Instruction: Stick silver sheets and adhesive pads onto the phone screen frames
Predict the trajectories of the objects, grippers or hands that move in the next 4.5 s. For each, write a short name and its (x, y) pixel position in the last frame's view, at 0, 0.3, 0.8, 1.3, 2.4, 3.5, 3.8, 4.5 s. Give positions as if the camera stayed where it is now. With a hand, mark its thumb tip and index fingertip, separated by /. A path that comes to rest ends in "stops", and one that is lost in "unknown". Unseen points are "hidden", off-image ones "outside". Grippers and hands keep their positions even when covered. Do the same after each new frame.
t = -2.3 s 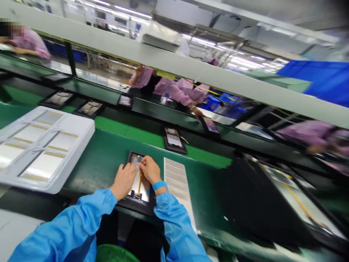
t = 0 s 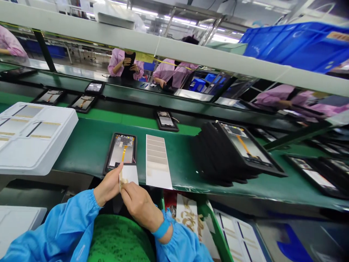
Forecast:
silver sheet with black edge: (129, 176) (135, 189) (148, 190) (149, 202) (112, 167) (124, 155) stops
tan backing strips: (124, 180) (161, 180) (143, 200) (194, 205) hidden hidden hidden hidden
left hand: (126, 162)/(133, 163) (128, 168)/(142, 174) (145, 174)/(151, 174) (145, 181)/(155, 184) (103, 159)/(104, 156) (121, 146)/(122, 144) (121, 146)/(122, 144) (119, 146)/(119, 144)
right hand: (123, 193)/(118, 194) (167, 184)/(164, 185) (145, 212)/(140, 207) (188, 209)/(186, 209) (127, 160)/(124, 153) (142, 144)/(140, 142) (140, 150)/(138, 148) (133, 158)/(128, 155)

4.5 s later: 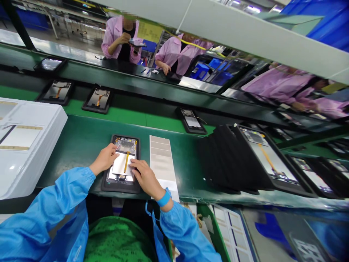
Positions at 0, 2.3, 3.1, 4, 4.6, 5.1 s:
black screen frame with orange cable: (123, 164) (117, 102) (157, 116) stops
silver sheet with black edge: (122, 164) (116, 101) (157, 117) stops
small gray adhesive pad: hidden hidden (161, 179) (136, 159) (120, 146) (118, 146)
left hand: (118, 154)/(118, 151) (115, 99)/(107, 101) (144, 189)/(153, 185) (137, 188)/(145, 181) (111, 160)/(118, 154) (115, 155)/(119, 150)
right hand: (135, 170)/(129, 166) (166, 171)/(162, 164) (160, 186)/(156, 181) (141, 156)/(140, 158) (122, 146)/(121, 149) (122, 145)/(122, 143)

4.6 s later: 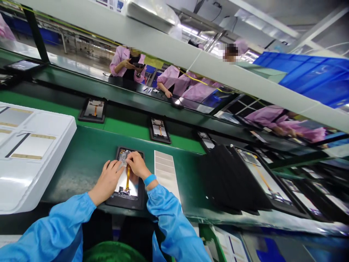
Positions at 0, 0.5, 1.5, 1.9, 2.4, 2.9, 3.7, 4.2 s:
silver sheet with black edge: (32, 146) (32, 146) (85, 181) (109, 195) (126, 209) (133, 209) (150, 240) (151, 235)
tan backing strips: hidden hidden hidden (122, 190) (141, 206) (151, 208) (200, 225) (201, 254)
right hand: (127, 160)/(127, 163) (128, 159)/(128, 157) (139, 169)/(139, 163) (138, 217)/(133, 210) (147, 230)/(139, 230) (160, 223)/(153, 219) (200, 241)/(197, 236) (199, 256)/(196, 250)

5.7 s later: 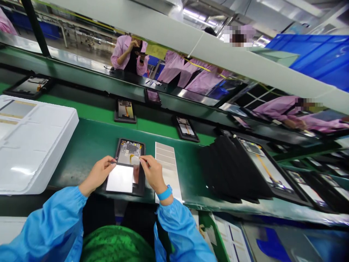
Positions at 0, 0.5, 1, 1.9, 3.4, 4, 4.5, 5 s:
black screen frame with orange cable: (128, 166) (128, 166) (128, 166) (128, 166) (132, 153) (131, 110) stops
black screen frame with orange cable: (125, 111) (125, 111) (125, 111) (125, 111) (125, 111) (147, 116) (138, 136) (135, 169)
silver sheet with black edge: (120, 178) (131, 168) (132, 166) (130, 167) (132, 153) (131, 111) stops
left hand: (116, 165)/(115, 163) (127, 157)/(125, 156) (127, 156)/(126, 156) (125, 155)/(126, 154) (124, 145)/(117, 135) (143, 114)/(139, 115) (132, 132)/(127, 126) (142, 182)/(149, 179)
right hand: (142, 160)/(137, 158) (150, 160)/(147, 156) (148, 163)/(145, 159) (136, 174)/(134, 168) (149, 170)/(153, 159) unknown

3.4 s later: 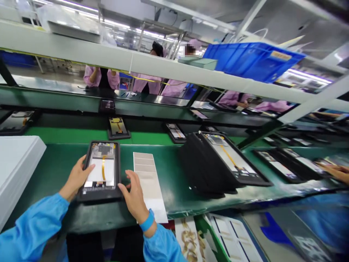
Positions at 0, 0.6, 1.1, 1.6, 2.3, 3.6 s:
black screen frame with orange cable: (101, 171) (98, 127) stops
black screen frame with orange cable: (118, 127) (126, 125) (115, 149) (108, 188) stops
silver sheet with black edge: (101, 171) (98, 127) stops
small gray adhesive pad: hidden hidden hidden (145, 194) (143, 194) (106, 169)
left hand: (94, 164)/(88, 155) (117, 127)/(113, 129) (104, 148)/(99, 143) (115, 202)/(123, 196) (129, 206)/(135, 197) (102, 183)/(109, 176)

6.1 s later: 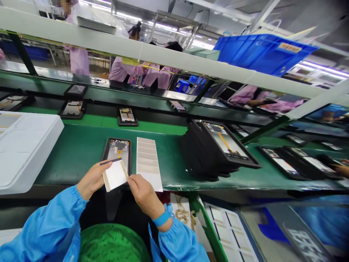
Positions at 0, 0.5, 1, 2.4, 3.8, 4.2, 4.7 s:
silver sheet with black edge: (115, 175) (118, 183) (120, 181) (108, 185) (118, 161) stops
tan backing strips: (124, 170) (144, 166) (116, 190) hidden hidden hidden hidden
left hand: (116, 163)/(116, 160) (119, 171)/(122, 167) (120, 166)/(125, 165) (97, 174)/(98, 166) (116, 151)/(114, 151) stops
right hand: (132, 184)/(124, 183) (150, 171)/(147, 169) (116, 201)/(114, 204) (119, 178)/(118, 167) (133, 153)/(131, 151) (131, 156)/(128, 155) (125, 162)/(123, 159)

